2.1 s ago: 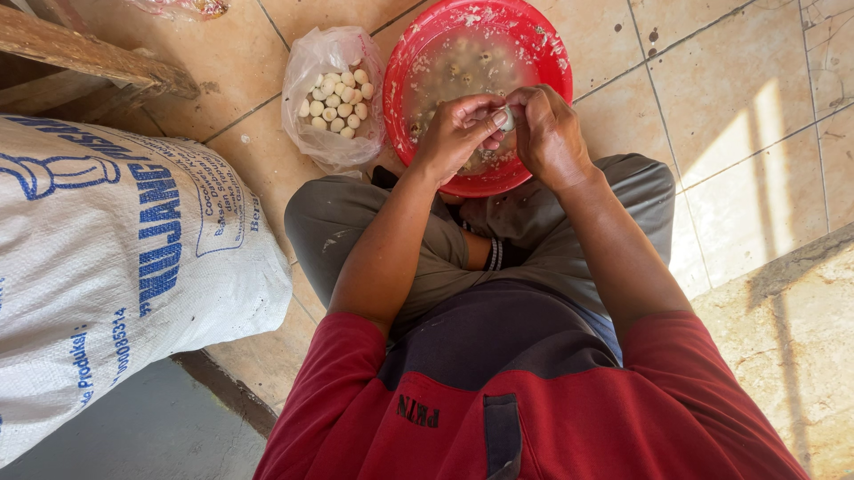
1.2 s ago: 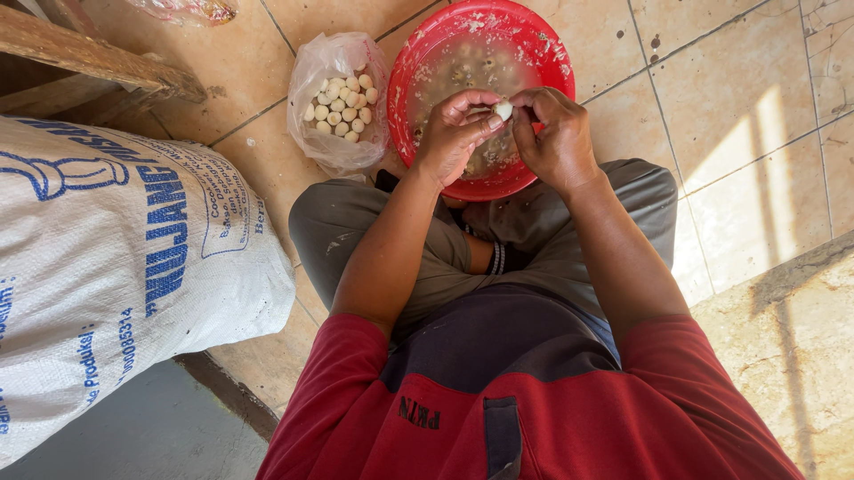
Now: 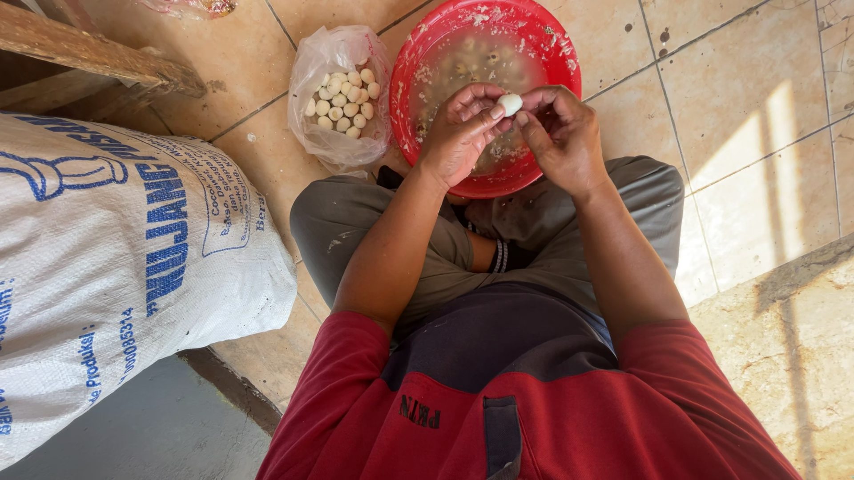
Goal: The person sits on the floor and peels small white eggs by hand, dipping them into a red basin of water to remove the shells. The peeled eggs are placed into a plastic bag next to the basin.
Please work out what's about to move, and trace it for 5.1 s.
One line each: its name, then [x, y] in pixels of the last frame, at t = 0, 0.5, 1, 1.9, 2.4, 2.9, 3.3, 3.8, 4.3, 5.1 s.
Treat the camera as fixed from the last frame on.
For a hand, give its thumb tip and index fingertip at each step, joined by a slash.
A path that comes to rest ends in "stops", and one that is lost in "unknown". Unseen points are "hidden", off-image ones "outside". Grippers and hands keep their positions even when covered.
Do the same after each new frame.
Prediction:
small quail egg: [510, 104] [516, 114] [517, 113] [502, 115] [510, 115] [500, 113] [475, 94] [474, 96] [349, 101] hidden
left hand: [496, 110]/[500, 95] [513, 131]/[505, 114] [508, 120]/[521, 97] [492, 103]/[501, 102] [500, 112]/[511, 100] [491, 109]/[508, 90] [464, 93]/[475, 77] [466, 91]/[471, 81] [316, 77]/[320, 78] [461, 126]/[464, 101]
right hand: [525, 115]/[525, 106] [532, 112]/[532, 104] [538, 111]/[540, 103] [514, 113]/[512, 106] [528, 107]/[534, 102] [555, 94]/[555, 86] [493, 117]/[499, 102] [498, 101]/[496, 95] [470, 107]/[462, 102] [477, 183]/[471, 175]

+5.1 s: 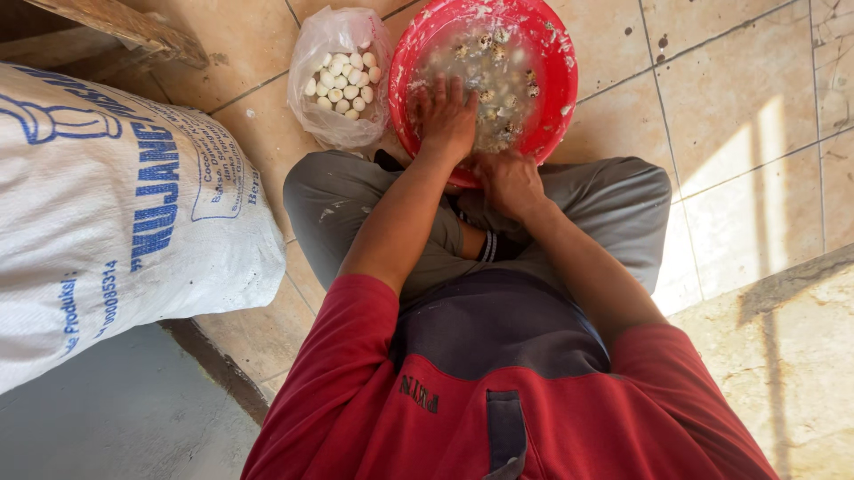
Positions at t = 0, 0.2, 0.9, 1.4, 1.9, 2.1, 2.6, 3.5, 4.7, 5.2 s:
small quail egg: hidden hidden [473, 158] hidden hidden hidden hidden [513, 94] [504, 97] [495, 85]
left hand: [467, 113]/[473, 88] [477, 118]/[476, 96] [475, 104]/[474, 90] [481, 90]/[480, 78] [480, 89]/[478, 78] [481, 87]/[477, 79] [479, 86]/[477, 77] [507, 101]/[512, 81] [490, 97]/[504, 82] [486, 90]/[494, 72]
right hand: [480, 170]/[474, 162] [477, 181]/[475, 167] [475, 160]/[475, 139] [456, 177]/[453, 161] [454, 176]/[450, 161] [454, 177]/[449, 162] [449, 184]/[450, 161] [521, 100]/[521, 93] [545, 96]/[545, 81] [686, 374]/[704, 373]

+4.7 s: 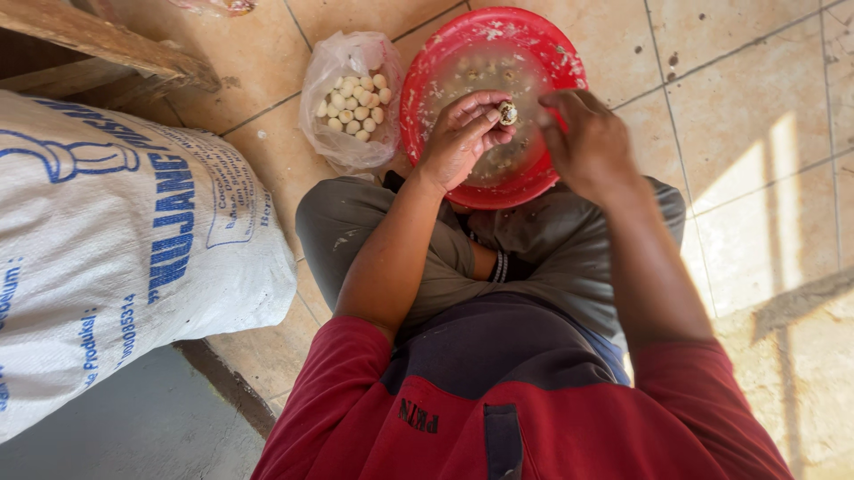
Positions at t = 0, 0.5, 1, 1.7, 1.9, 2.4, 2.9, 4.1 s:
small quail egg: [507, 113] [498, 102] [498, 98] [504, 107] [508, 111] [520, 121] [513, 111] [503, 109]
left hand: [494, 114]/[507, 99] [489, 108]/[496, 89] [488, 103]/[494, 82] [491, 112]/[499, 92] [502, 123]/[503, 100] [516, 139]/[518, 121] [503, 120]/[508, 103] [491, 106]/[510, 93]
right hand: [548, 113]/[547, 98] [701, 406]/[720, 404] [641, 385]/[659, 380] [527, 121]/[530, 117] [519, 122]/[521, 120] [531, 115]/[535, 111] [532, 115]/[534, 114] [545, 115]/[544, 110]

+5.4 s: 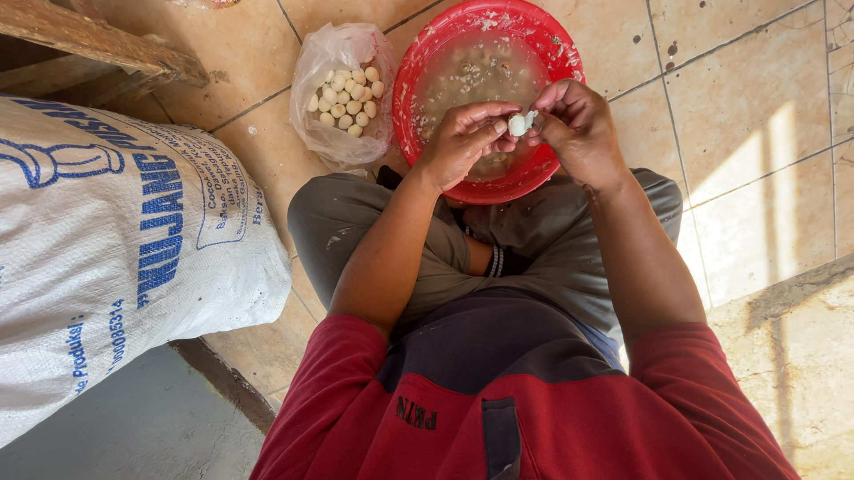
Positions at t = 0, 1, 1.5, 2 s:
left hand: [503, 123]/[519, 106] [496, 119]/[501, 105] [499, 125]/[502, 109] [503, 125]/[506, 111]

